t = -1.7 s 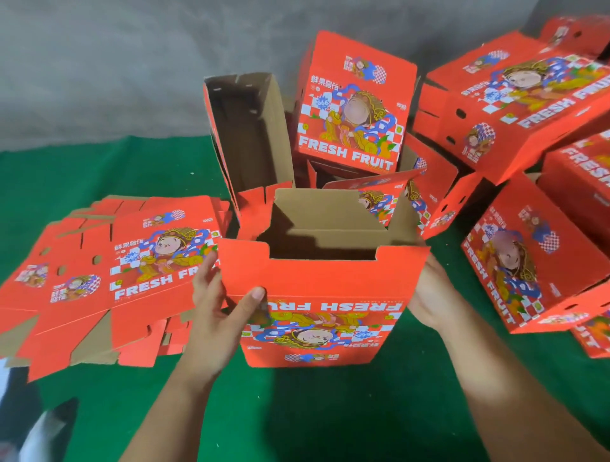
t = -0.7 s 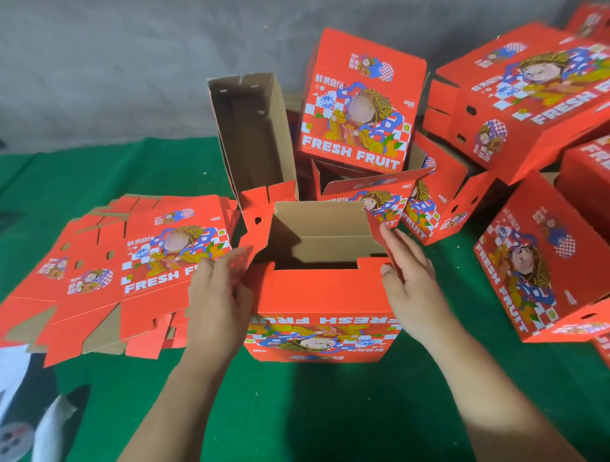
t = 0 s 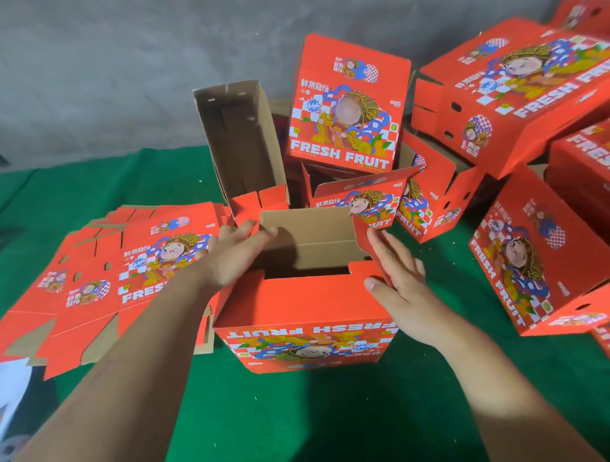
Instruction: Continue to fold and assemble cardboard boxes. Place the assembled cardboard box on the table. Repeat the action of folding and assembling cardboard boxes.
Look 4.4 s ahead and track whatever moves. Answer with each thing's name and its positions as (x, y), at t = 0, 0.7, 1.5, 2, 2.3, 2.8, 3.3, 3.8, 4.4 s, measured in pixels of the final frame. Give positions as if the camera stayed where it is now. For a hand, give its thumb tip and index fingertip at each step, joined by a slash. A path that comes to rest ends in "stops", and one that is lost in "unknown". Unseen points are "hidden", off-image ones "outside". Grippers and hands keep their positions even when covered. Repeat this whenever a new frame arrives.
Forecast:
red Fresh Fruit cardboard box: (307, 295) (307, 309) (309, 316) (337, 279) (339, 275) (406, 266) (513, 251) (410, 259) (410, 259)
left hand: (273, 226)/(266, 224) (275, 257)/(274, 249) (236, 248)/(244, 261) (249, 306)/(245, 251) (286, 313)/(279, 289) (303, 303)/(302, 285) (313, 329)/(317, 314) (315, 303)/(318, 296) (215, 291)/(205, 286)
right hand: (368, 280)/(367, 232) (366, 277)/(355, 262) (353, 240)/(359, 233) (399, 270)/(376, 290) (390, 288)/(388, 275) (436, 310)/(491, 254) (483, 309)/(576, 293) (356, 287)/(365, 283) (215, 282)/(243, 272)

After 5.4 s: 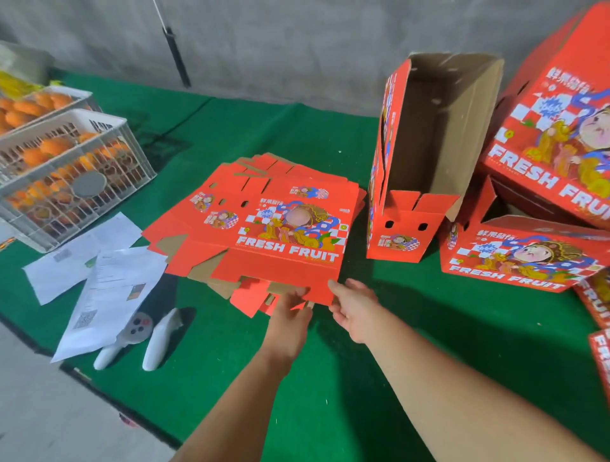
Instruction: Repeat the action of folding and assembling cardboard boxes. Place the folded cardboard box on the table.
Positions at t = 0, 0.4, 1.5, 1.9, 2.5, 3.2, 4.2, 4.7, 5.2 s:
red Fresh Fruit cardboard box: (272, 229) (289, 235) (388, 301) (435, 318) (507, 326) (490, 330) (491, 347) (488, 351) (486, 358)
left hand: (308, 309)/(310, 293) (296, 295)/(289, 271) (449, 424)/(383, 354) (431, 374)/(433, 390) (438, 286)/(404, 216) (398, 321)/(396, 280) (395, 284)/(388, 266) (388, 278)/(373, 228) (442, 332)/(443, 298)
right hand: (326, 283)/(336, 282) (357, 270)/(352, 261) (460, 336)/(462, 331) (532, 336)/(523, 313) outside (575, 346)/(507, 309) (603, 348)/outside (592, 378)/(599, 319) (508, 352)/(530, 306)

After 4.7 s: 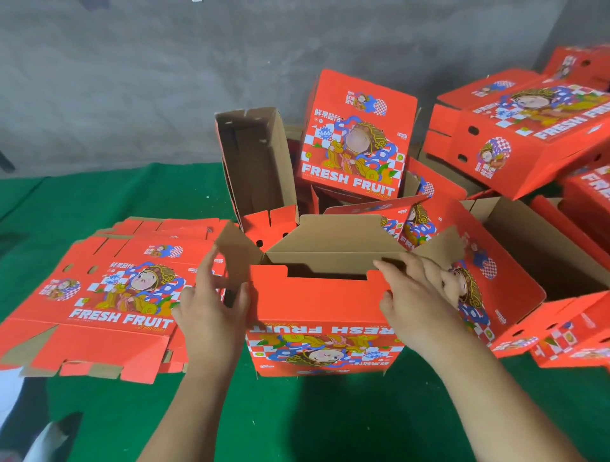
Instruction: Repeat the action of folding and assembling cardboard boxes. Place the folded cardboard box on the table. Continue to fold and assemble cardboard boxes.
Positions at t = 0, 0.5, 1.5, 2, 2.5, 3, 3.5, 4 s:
red Fresh Fruit cardboard box: (324, 305) (324, 309) (325, 312) (328, 313) (339, 329) (356, 274) (373, 228) (460, 161)
left hand: (244, 284)/(216, 250) (286, 305)/(287, 282) (278, 247)/(277, 264) (295, 261)/(274, 237) (258, 288)/(259, 282) (300, 307)/(293, 291) (310, 262)/(304, 239) (342, 250)/(324, 214)
right hand: (383, 292)/(375, 255) (337, 300)/(343, 263) (386, 259)/(380, 266) (354, 261)/(382, 237) (403, 256)/(387, 280) (419, 307)/(404, 301) (445, 268)/(451, 230) (498, 221)/(567, 184)

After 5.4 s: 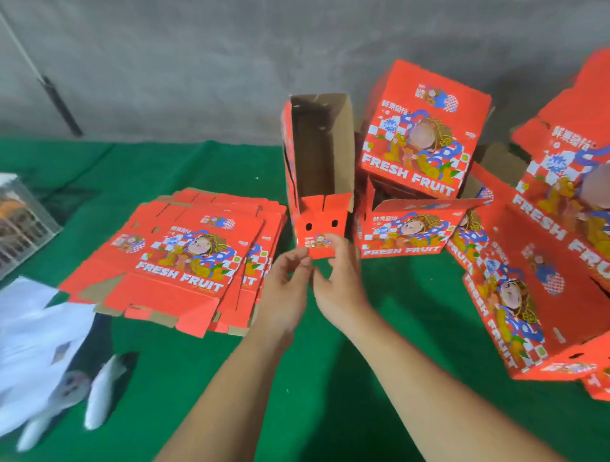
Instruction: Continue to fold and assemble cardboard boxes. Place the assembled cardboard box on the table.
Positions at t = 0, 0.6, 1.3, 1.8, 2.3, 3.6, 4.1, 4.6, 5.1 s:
red Fresh Fruit cardboard box: (176, 259) (146, 255) (152, 258) (200, 288) (266, 333) (351, 301) (342, 292) (341, 281) (336, 285)
left hand: (307, 263)/(311, 254) (194, 300)/(193, 290) (186, 329)/(190, 295) (162, 321)/(137, 304) (199, 345)/(241, 340) (285, 269)/(291, 251) (300, 260)/(315, 272) (315, 244)/(308, 221) (311, 261)/(299, 235)
right hand: (311, 270)/(321, 238) (205, 307)/(203, 308) (217, 302)/(222, 302) (297, 309)/(298, 302) (358, 331)/(355, 322) (422, 251)/(451, 243) (377, 266)/(395, 254) (399, 242)/(404, 273) (377, 230)/(357, 211)

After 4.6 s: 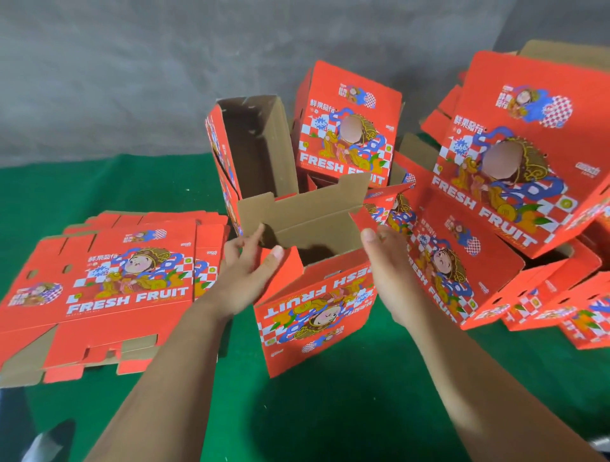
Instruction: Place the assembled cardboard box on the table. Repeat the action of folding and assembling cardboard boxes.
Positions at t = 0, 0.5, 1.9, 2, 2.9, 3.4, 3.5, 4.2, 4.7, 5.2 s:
red Fresh Fruit cardboard box: (315, 281) (308, 286) (305, 274) (313, 284) (330, 298) (329, 296) (329, 292) (323, 288) (311, 292) (314, 291)
left hand: (281, 248)/(267, 226) (278, 267)/(260, 242) (267, 282)/(255, 259) (278, 298)/(257, 264) (293, 285)/(286, 256) (283, 284)/(277, 241) (295, 269)/(266, 216) (267, 259)/(255, 221) (277, 264)/(272, 243) (270, 236)/(271, 238)
right hand: (363, 234)/(369, 262) (339, 225)/(316, 209) (347, 242)/(330, 234) (337, 255)/(333, 255) (308, 285)/(303, 281) (298, 297)/(276, 245) (287, 299)/(276, 238) (292, 283)/(313, 236) (333, 263)/(358, 210) (357, 260)/(361, 257)

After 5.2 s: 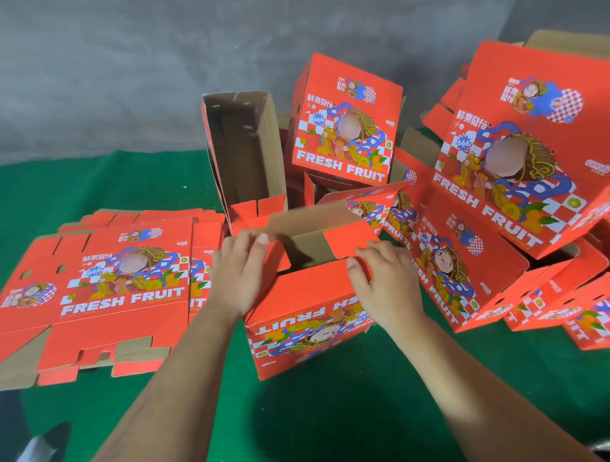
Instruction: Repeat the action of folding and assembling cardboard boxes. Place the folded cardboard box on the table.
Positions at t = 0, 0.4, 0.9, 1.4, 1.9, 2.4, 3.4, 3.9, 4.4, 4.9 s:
red Fresh Fruit cardboard box: (310, 295) (317, 301) (323, 309) (350, 303) (367, 272) (378, 263) (449, 249) (423, 264) stops
left hand: (264, 238)/(266, 239) (288, 265)/(266, 244) (244, 265)/(276, 276) (306, 273)/(298, 272) (299, 277)/(296, 260) (317, 281)/(324, 262) (333, 290)/(337, 283) (322, 292)/(325, 286) (212, 293)/(210, 282) (199, 322)/(174, 306)
right hand: (354, 262)/(359, 259) (332, 266)/(363, 220) (379, 227)/(378, 251) (420, 295)/(408, 286) (423, 310)/(411, 301) (422, 300)/(467, 258) (431, 288)/(495, 273) (357, 278)/(361, 296) (217, 289)/(224, 288) (221, 310)/(228, 306)

